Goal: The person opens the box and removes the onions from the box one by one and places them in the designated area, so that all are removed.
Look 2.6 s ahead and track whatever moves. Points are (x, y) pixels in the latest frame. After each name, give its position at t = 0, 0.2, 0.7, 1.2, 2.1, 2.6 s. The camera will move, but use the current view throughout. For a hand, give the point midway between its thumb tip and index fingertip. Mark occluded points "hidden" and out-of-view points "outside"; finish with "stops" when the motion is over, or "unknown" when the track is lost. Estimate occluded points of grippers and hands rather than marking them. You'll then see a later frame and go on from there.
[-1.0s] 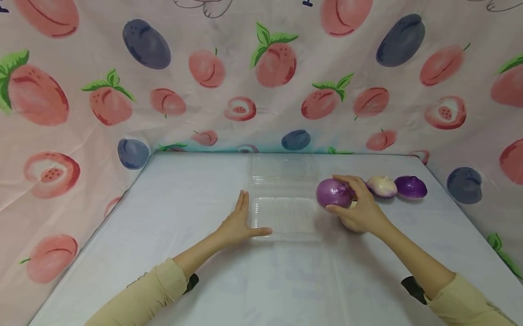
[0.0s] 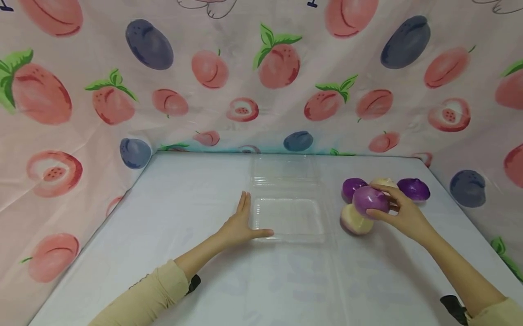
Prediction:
light purple onion: (370, 201) (374, 204) (386, 206) (391, 211) (389, 216) (389, 216)
right hand: (370, 199) (375, 199) (387, 203) (391, 208) (387, 213) (386, 211)

